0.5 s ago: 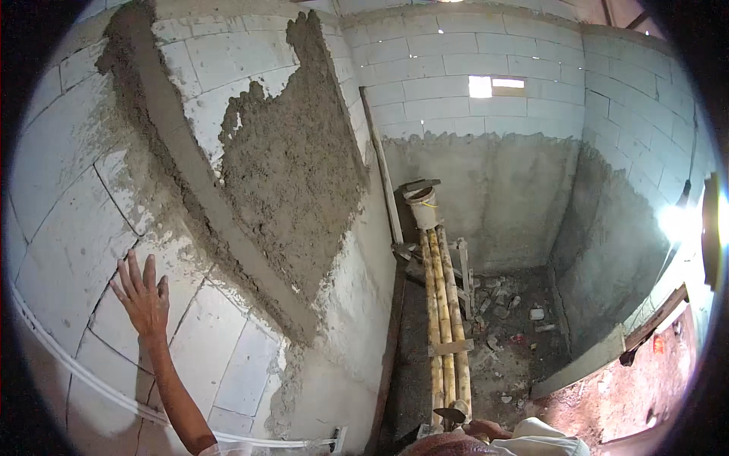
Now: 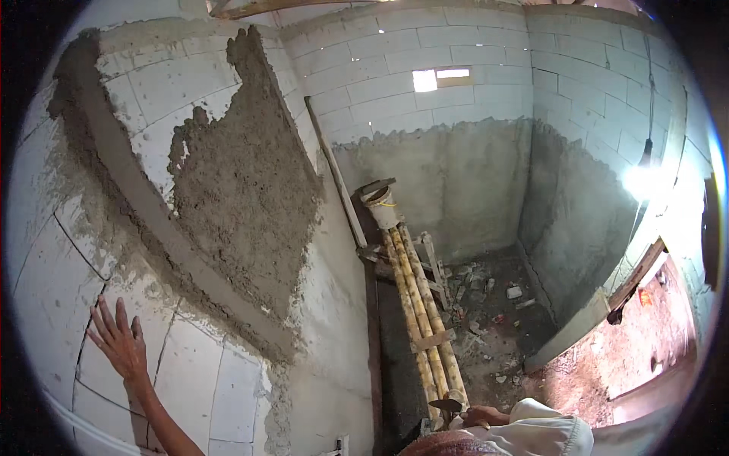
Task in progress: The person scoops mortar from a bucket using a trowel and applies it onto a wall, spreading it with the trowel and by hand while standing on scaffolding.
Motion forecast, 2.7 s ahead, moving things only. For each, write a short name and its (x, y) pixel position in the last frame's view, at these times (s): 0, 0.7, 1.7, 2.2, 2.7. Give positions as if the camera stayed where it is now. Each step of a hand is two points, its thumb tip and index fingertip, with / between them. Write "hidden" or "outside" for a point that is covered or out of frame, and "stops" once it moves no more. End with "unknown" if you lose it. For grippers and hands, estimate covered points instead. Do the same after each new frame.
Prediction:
right hand: (471, 417)/(468, 415) (475, 417)/(471, 416) (478, 408)/(471, 413) (470, 423)/(474, 417) (486, 425)/(481, 416)

